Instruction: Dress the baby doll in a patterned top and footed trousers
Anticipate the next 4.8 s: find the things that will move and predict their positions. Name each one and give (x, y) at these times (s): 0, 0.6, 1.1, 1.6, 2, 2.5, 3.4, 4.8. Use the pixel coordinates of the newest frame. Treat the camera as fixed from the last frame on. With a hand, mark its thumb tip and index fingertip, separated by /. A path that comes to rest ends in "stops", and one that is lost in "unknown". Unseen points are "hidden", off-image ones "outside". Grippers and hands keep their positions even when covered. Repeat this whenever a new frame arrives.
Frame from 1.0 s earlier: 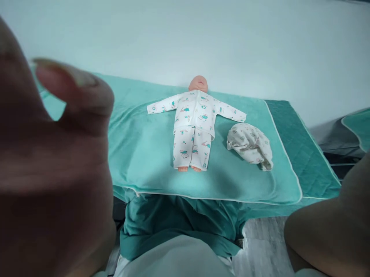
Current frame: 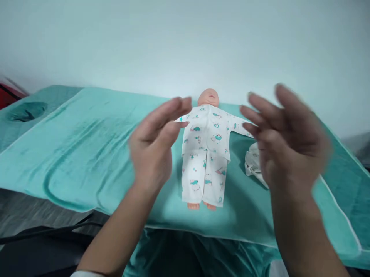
left hand: (179, 118)/(181, 98) (205, 106)/(210, 105) (206, 108)/(212, 106) (207, 107)/(214, 108) (207, 108)/(210, 107) (207, 107)/(211, 106) (205, 109)/(213, 109) (206, 116)/(209, 117)
right hand: (257, 136)/(289, 89) (212, 109)/(208, 103) (212, 111)/(208, 102) (214, 109)/(210, 104) (214, 109)/(211, 104) (214, 108)/(210, 109) (215, 110)/(212, 105) (214, 121)/(212, 119)

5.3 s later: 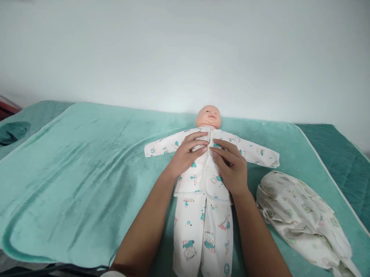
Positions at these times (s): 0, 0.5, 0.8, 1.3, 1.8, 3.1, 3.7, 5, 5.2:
white baby top with teal print: (205, 163) (206, 165) (207, 165) (206, 163) (206, 164) (205, 163) (178, 155) (177, 162) (177, 168)
left hand: (208, 148)/(211, 146) (209, 149)/(211, 148) (213, 152)/(213, 157) (206, 168)/(208, 170) (206, 169)/(203, 170) (206, 169)/(205, 171) (165, 131)/(166, 132) (174, 136)/(180, 132) (183, 141)/(195, 133)
right hand: (216, 154)/(209, 149) (214, 154)/(211, 151) (220, 151)/(220, 148) (213, 163)/(214, 169) (209, 169)/(209, 171) (203, 172)/(207, 170) (248, 146)/(253, 142) (228, 141)/(224, 133) (229, 142)/(222, 134)

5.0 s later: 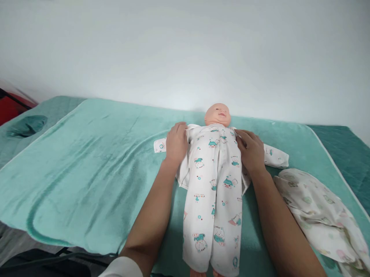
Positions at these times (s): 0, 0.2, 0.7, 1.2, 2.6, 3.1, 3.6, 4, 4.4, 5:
baby doll: (216, 171) (216, 171) (216, 171) (216, 171) (216, 171) (218, 172) (229, 178) (228, 180) (224, 178) (220, 173)
white baby top with teal print: (186, 158) (186, 164) (186, 165) (185, 166) (186, 162) (186, 163) (192, 164) (192, 165) (191, 167) (187, 166)
left hand: (184, 132)/(189, 129) (192, 138)/(204, 130) (188, 142)/(198, 127) (187, 141)/(195, 129) (183, 132)/(185, 136) (179, 134)/(183, 136) (173, 141)/(177, 140) (173, 143)/(172, 133) (187, 145)/(186, 132) (179, 143)/(181, 135)
right hand: (238, 139)/(234, 131) (239, 140)/(231, 132) (241, 146)/(237, 132) (238, 144)/(235, 129) (190, 139)/(189, 135) (189, 143)/(186, 137) (202, 136)/(201, 131) (194, 141)/(193, 136) (197, 136)/(195, 132) (246, 145)/(242, 136)

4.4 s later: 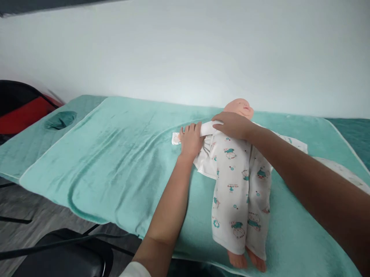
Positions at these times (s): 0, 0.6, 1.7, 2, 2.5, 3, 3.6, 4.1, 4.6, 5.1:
baby doll: (241, 165) (235, 163) (233, 155) (227, 154) (229, 153) (225, 154) (235, 154) stops
white baby top with teal print: (206, 157) (203, 156) (263, 155) (259, 150) (260, 148) (257, 151) (279, 153) stops
white baby trousers with teal print: (241, 192) (241, 192) (241, 192) (241, 192) (241, 192) (241, 192) (234, 186) (233, 187) (231, 193) (230, 190)
left hand: (204, 135)/(202, 123) (196, 133)/(197, 126) (264, 136)/(262, 133) (258, 136)/(258, 132) (255, 135)/(258, 133) (246, 124)/(251, 118) (243, 125)/(241, 122) (224, 135)/(219, 129) (225, 140)/(218, 141) (214, 137)/(211, 139)
right hand: (215, 125)/(212, 122) (262, 135)/(257, 127) (270, 133)/(265, 131) (274, 134)/(270, 130) (277, 134)/(273, 128) (287, 132)/(286, 125) (254, 132)/(251, 123) (237, 131)/(238, 124) (240, 136)/(242, 145) (270, 140)/(260, 153)

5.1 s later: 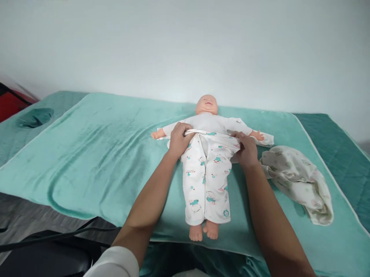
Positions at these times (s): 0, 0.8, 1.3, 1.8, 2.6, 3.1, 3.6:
white baby trousers with teal print: (207, 177) (207, 185) (207, 177) (207, 182) (209, 190) (208, 205) (210, 220)
left hand: (193, 131)/(191, 132) (192, 152)/(185, 150) (196, 141)/(187, 138) (192, 156)/(186, 159) (193, 162)/(187, 166) (196, 201)/(189, 180) (200, 224)/(198, 187)
right hand: (238, 131)/(232, 143) (220, 156)/(220, 150) (220, 153)/(218, 148) (219, 154)/(222, 154) (221, 163)/(232, 170) (222, 210)/(224, 183) (215, 226)/(222, 196)

